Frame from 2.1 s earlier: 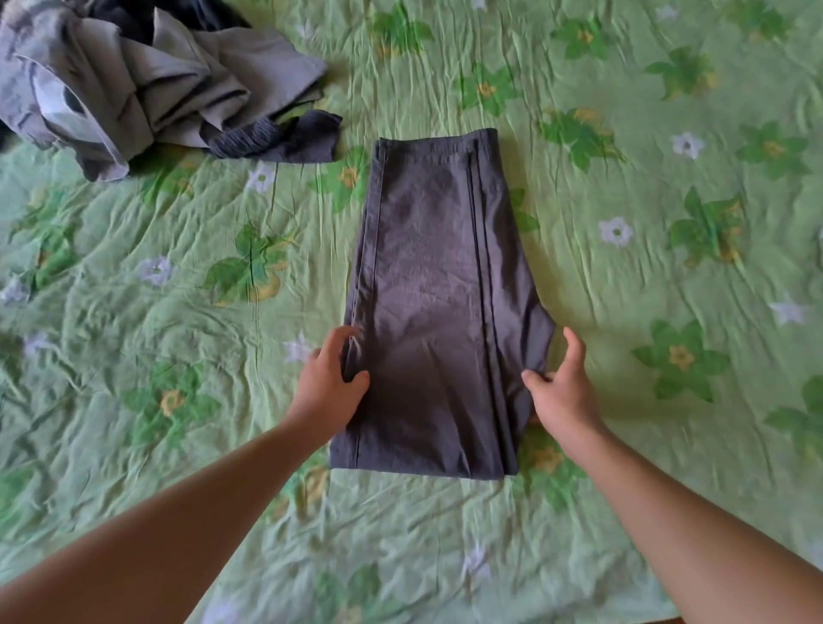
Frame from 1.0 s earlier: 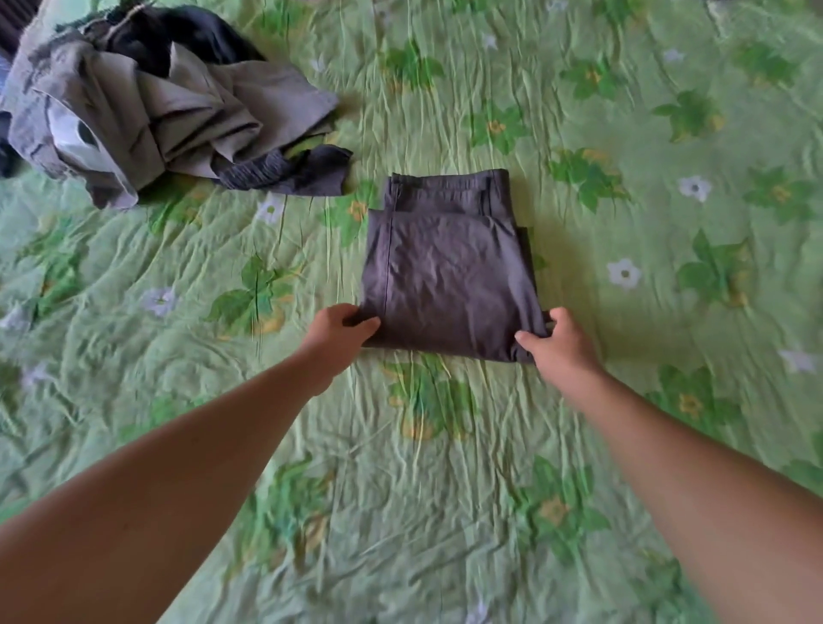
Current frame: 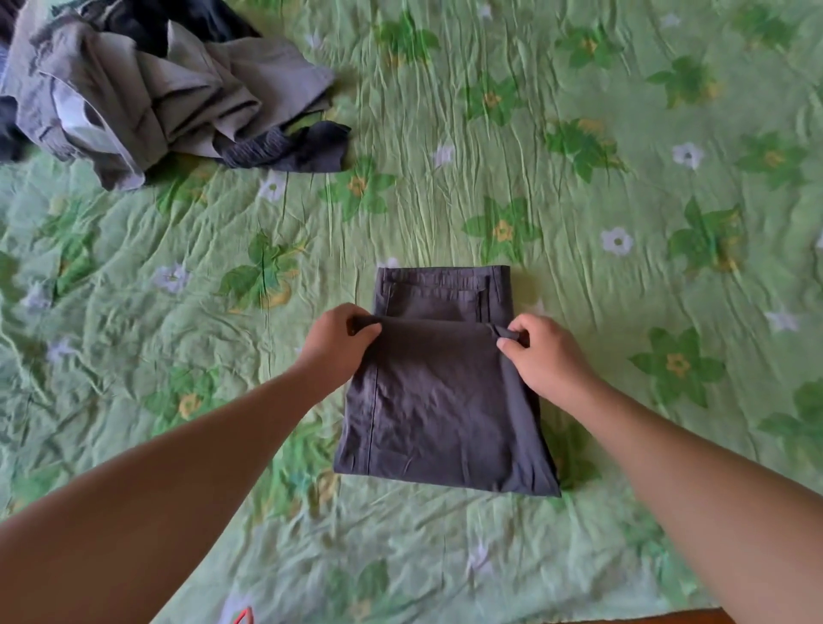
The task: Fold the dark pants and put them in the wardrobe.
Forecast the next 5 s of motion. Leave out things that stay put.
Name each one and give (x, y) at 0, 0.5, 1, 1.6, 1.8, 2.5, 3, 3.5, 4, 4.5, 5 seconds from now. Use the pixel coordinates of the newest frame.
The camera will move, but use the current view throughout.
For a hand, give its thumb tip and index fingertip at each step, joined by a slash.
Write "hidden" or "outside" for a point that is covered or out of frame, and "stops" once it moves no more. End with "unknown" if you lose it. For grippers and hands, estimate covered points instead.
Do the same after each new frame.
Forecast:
dark gray pants: (444, 386) (446, 358) (443, 354) (443, 354) (446, 360) (464, 293) (457, 427) (449, 438) (449, 439) (456, 439) (462, 447)
left hand: (375, 325)/(371, 323) (386, 280)/(376, 247) (420, 358)/(415, 307) (414, 317)/(407, 275) (416, 284)/(407, 254) (403, 313)/(412, 273) (379, 513)/(405, 490) (418, 370)/(395, 316) (417, 404)/(406, 352) (407, 455)/(399, 403) (405, 447)/(414, 393)
right hand: (500, 339)/(509, 342) (498, 282)/(511, 260) (454, 344)/(471, 293) (467, 319)/(485, 288) (476, 292)/(488, 262) (530, 303)/(535, 276) (506, 520)/(483, 490) (463, 398)/(473, 345) (464, 424)/(479, 377) (482, 456)/(499, 418) (513, 449)/(498, 419)

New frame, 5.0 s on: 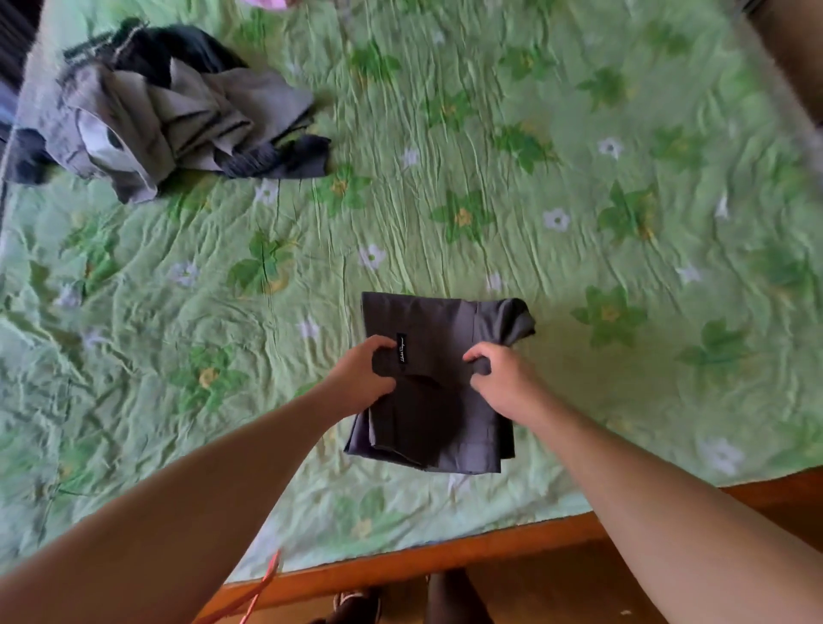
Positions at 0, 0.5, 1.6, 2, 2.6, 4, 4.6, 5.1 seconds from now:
dark gray pants: (435, 383) hidden hidden hidden hidden hidden outside outside
left hand: (389, 385)/(394, 345) outside unknown
right hand: (474, 381)/(462, 361) outside unknown

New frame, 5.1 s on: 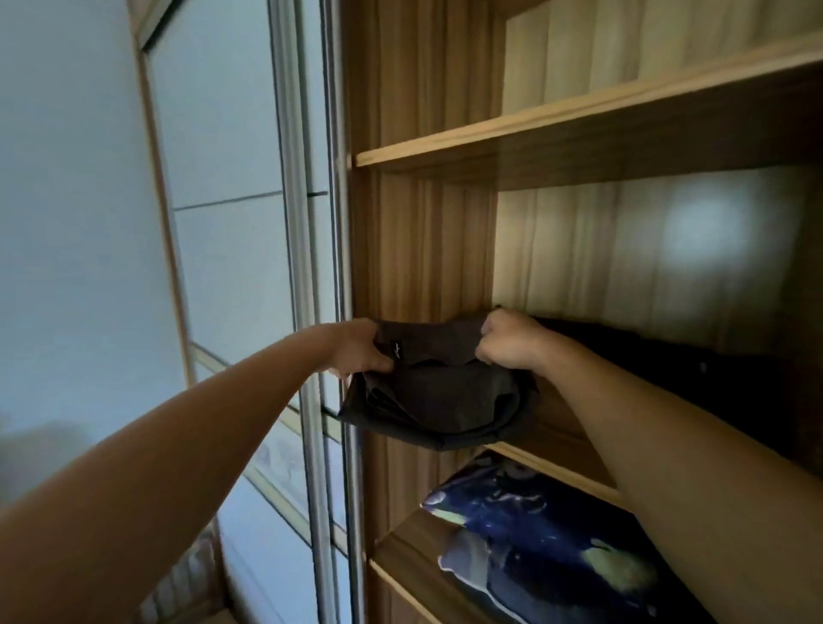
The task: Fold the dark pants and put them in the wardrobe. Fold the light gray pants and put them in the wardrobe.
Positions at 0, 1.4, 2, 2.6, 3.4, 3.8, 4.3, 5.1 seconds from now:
dark gray pants: (437, 382) (649, 368) (653, 371) (620, 367) (620, 367) hidden hidden hidden
left hand: (388, 366)/(384, 364) (644, 355)/(634, 341) (645, 374)/(627, 359) (563, 359)/(558, 340) outside/(767, 613) unknown
right hand: (485, 358)/(493, 348) (669, 368)/(704, 358) (665, 377)/(704, 372) (636, 390)/(669, 376) outside unknown

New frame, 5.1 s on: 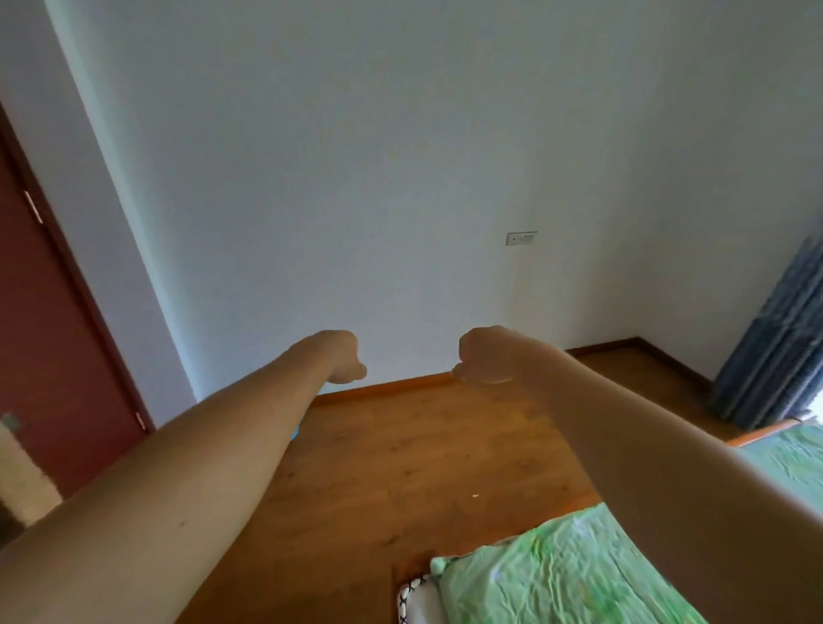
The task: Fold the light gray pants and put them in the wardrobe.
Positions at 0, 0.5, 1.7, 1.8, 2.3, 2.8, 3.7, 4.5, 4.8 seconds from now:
left hand: (358, 368)/(344, 363) (398, 293)/(394, 288) (560, 265)/(566, 264) (586, 264)/(592, 263) (677, 259)/(681, 259) (767, 258)/(774, 259) outside outside outside
right hand: (456, 369)/(465, 361) (460, 301)/(470, 298) (595, 290)/(608, 296) (621, 287)/(632, 293) (707, 275)/(717, 280) (793, 276)/(805, 282) outside outside outside

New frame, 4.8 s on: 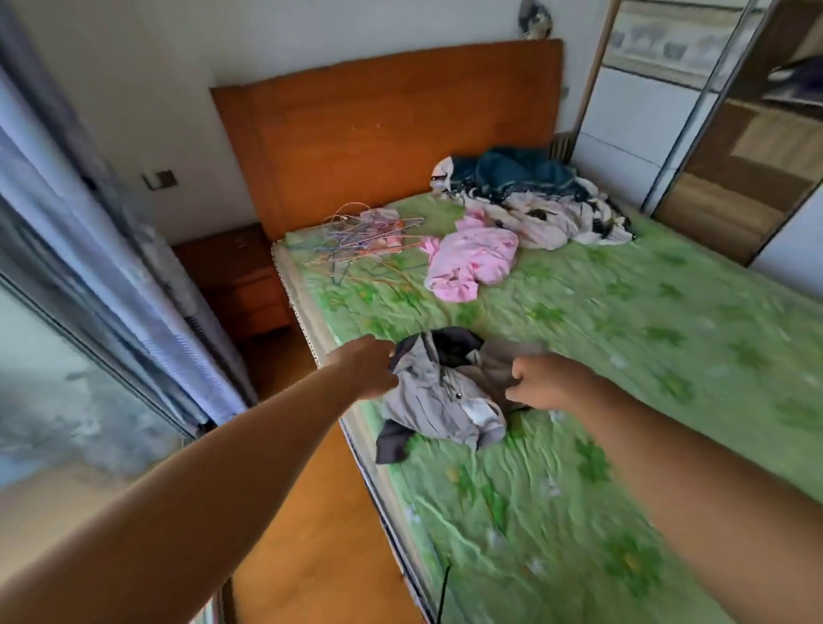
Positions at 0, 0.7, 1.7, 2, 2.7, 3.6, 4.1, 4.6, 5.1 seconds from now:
light gray pants: (444, 396) (444, 396) (451, 395) (473, 378) (565, 301) (577, 280) (558, 277) (604, 284) (598, 285)
left hand: (394, 376)/(393, 357) (418, 325)/(427, 321) (436, 362)/(444, 353) (469, 331)/(481, 319) (583, 149)/(616, 127) (584, 142)/(595, 149) (611, 139)/(635, 138) (549, 176)/(569, 184) (539, 159)/(563, 162)
right hand: (510, 393)/(520, 387) (471, 348)/(477, 346) (461, 357)/(455, 351) (497, 321)/(492, 315) (621, 219)/(674, 164) (739, 197)/(756, 195) (650, 163)/(648, 177) outside/(820, 157) outside

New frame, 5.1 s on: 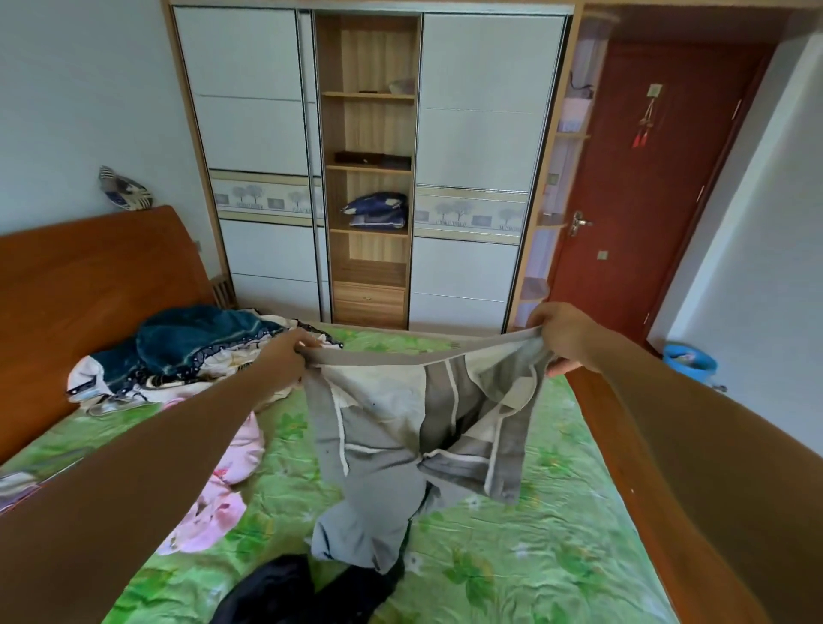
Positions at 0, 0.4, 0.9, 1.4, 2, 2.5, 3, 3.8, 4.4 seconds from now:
light gray pants: (409, 444) (391, 362) (407, 333) (401, 354) (397, 378) (399, 364) (398, 366) (403, 373) (445, 360)
left hand: (286, 362)/(313, 356) (291, 225)/(312, 227) (296, 168)/(305, 156) (297, 204)/(313, 213) (324, 233)/(302, 234) (345, 224)/(368, 235) (359, 242)/(401, 242) (401, 263)/(434, 223) (385, 241)/(416, 215)
right hand: (545, 336)/(529, 336) (562, 271)/(563, 234) (556, 203)/(539, 164) (544, 216)/(503, 204) (493, 233)/(507, 239) (516, 225)/(461, 231) (479, 256)/(440, 250) (482, 272)/(471, 262) (491, 218)/(516, 214)

